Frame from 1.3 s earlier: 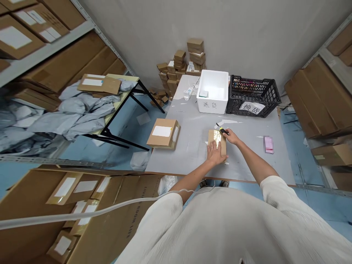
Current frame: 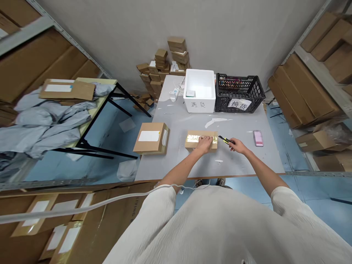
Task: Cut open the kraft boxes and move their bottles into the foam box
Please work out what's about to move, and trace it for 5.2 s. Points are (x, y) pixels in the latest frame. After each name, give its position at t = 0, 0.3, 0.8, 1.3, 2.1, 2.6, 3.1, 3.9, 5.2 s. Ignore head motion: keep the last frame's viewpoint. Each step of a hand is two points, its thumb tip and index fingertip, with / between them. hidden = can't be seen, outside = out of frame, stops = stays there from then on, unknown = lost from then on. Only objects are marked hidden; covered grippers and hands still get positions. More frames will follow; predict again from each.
black and yellow utility knife: (228, 141) (226, 140) (222, 139) (230, 145) (222, 143) (223, 142) (226, 139) (241, 144) (234, 151)
left hand: (209, 149)/(212, 141) (208, 149)/(213, 142) (209, 150)/(214, 141) (210, 149)/(213, 139) (207, 140)/(210, 133) (207, 140)/(210, 131) (206, 140)/(210, 133) (206, 148)/(206, 141) (196, 145)/(191, 135)
right hand: (227, 143)/(228, 143) (229, 141)/(227, 142) (225, 141)/(224, 142) (226, 145)/(229, 146) (225, 147)/(223, 144) (225, 147)/(223, 143) (227, 144)/(226, 140) (238, 149)/(240, 148) (216, 143)/(216, 137)

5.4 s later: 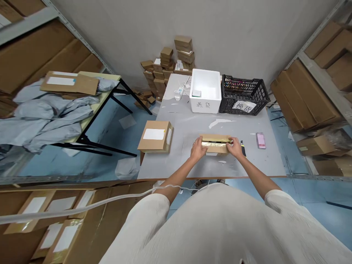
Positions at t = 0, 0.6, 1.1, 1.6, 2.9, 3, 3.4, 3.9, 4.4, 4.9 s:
left hand: (206, 147)/(202, 136) (205, 148)/(205, 142) (206, 147)/(206, 149) (206, 157)/(211, 148) (204, 156)/(206, 134) stops
right hand: (227, 143)/(227, 139) (227, 137)/(226, 134) (226, 137)/(225, 134) (224, 141)/(225, 136) (228, 142)/(228, 134) (233, 142)/(233, 132) (235, 144)/(232, 140) (224, 144)/(222, 142) (223, 152)/(219, 147) (223, 149)/(219, 142)

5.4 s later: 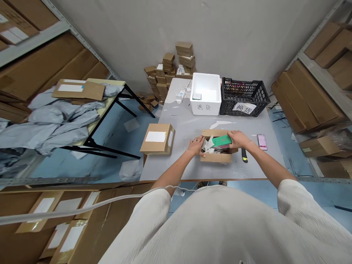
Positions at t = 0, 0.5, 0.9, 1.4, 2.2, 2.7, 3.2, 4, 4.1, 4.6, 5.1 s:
small taped kraft box: (216, 147) (215, 144) (215, 135) (213, 128) (213, 128) (212, 127) (207, 124) stops
green product carton: (222, 142) (228, 135) (225, 135) (219, 150) (218, 155) (216, 155) (216, 155) (217, 155) stops
left hand: (205, 158)/(206, 136) (206, 156)/(205, 138) (207, 148)/(204, 133) (203, 137)/(201, 130) (208, 159)/(212, 154) (203, 142)/(203, 133) (202, 143)/(202, 131) (217, 159)/(222, 151) (218, 159)/(221, 150) (220, 158)/(217, 147) (219, 158)/(215, 145)
right hand: (228, 146)/(228, 138) (239, 139)/(239, 132) (236, 141)/(238, 135) (230, 155)/(231, 149) (226, 162)/(226, 149) (221, 137)/(225, 130) (218, 134)/(222, 127) (228, 159)/(228, 152) (229, 159)/(230, 150) (223, 158)/(223, 147) (221, 158)/(221, 147)

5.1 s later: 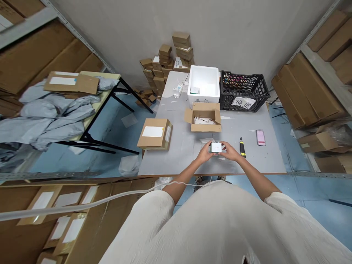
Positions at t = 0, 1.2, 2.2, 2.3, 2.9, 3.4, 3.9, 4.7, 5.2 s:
pale cream bottle: hidden hidden (215, 148) (215, 148) (214, 146) (213, 146) (216, 140) (220, 128) (218, 126)
left hand: (217, 154)/(213, 141) (216, 154)/(217, 142) (215, 156)/(212, 149) (214, 155)/(211, 151) (214, 152)/(211, 149) (213, 153)/(212, 149) (213, 152)/(214, 137) (221, 139)/(218, 132) (221, 137)/(216, 127)
right hand: (219, 154)/(219, 143) (220, 147)/(216, 139) (221, 147)/(216, 145) (221, 147)/(216, 146) (216, 148)/(215, 146) (215, 148)/(216, 143) (220, 138)/(220, 133) (224, 120)/(225, 114) (217, 130)/(219, 124)

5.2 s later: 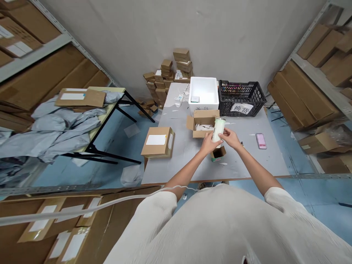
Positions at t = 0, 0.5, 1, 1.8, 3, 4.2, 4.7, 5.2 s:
left hand: (222, 142)/(217, 132) (221, 141)/(216, 132) (221, 140)/(215, 132) (219, 138)/(214, 129) (213, 130)/(212, 130) (218, 135)/(213, 131) (217, 140)/(215, 129) (220, 143)/(219, 133)
right hand: (218, 134)/(219, 129) (218, 133)/(221, 131) (219, 132)/(223, 132) (219, 133)/(221, 131) (218, 136)/(217, 131) (217, 135)/(217, 129) (217, 140)/(218, 124) (217, 141)/(217, 127)

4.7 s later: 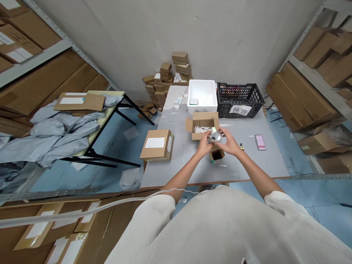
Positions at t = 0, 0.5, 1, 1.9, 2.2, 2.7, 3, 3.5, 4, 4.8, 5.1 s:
pale cream bottle: (215, 137) (216, 138) (218, 144) (219, 151) (217, 153) (216, 155) (215, 156) (215, 156) hidden hidden hidden
left hand: (216, 142)/(214, 132) (218, 145)/(218, 135) (215, 152)/(216, 140) (211, 154)/(209, 148) (210, 155)/(209, 148) (209, 154)/(208, 148) (209, 152)/(207, 147) (212, 155)/(210, 150) (211, 151)/(212, 149) (214, 155)/(212, 152) (213, 157)/(213, 153)
right hand: (215, 142)/(217, 126) (216, 144)/(215, 129) (217, 147)/(218, 134) (217, 155)/(218, 145) (216, 157)/(217, 147) (214, 159)/(216, 154) (216, 155)/(215, 150) (220, 153)/(221, 149) (222, 150)/(219, 147) (219, 153)/(220, 151) (220, 156)/(219, 153)

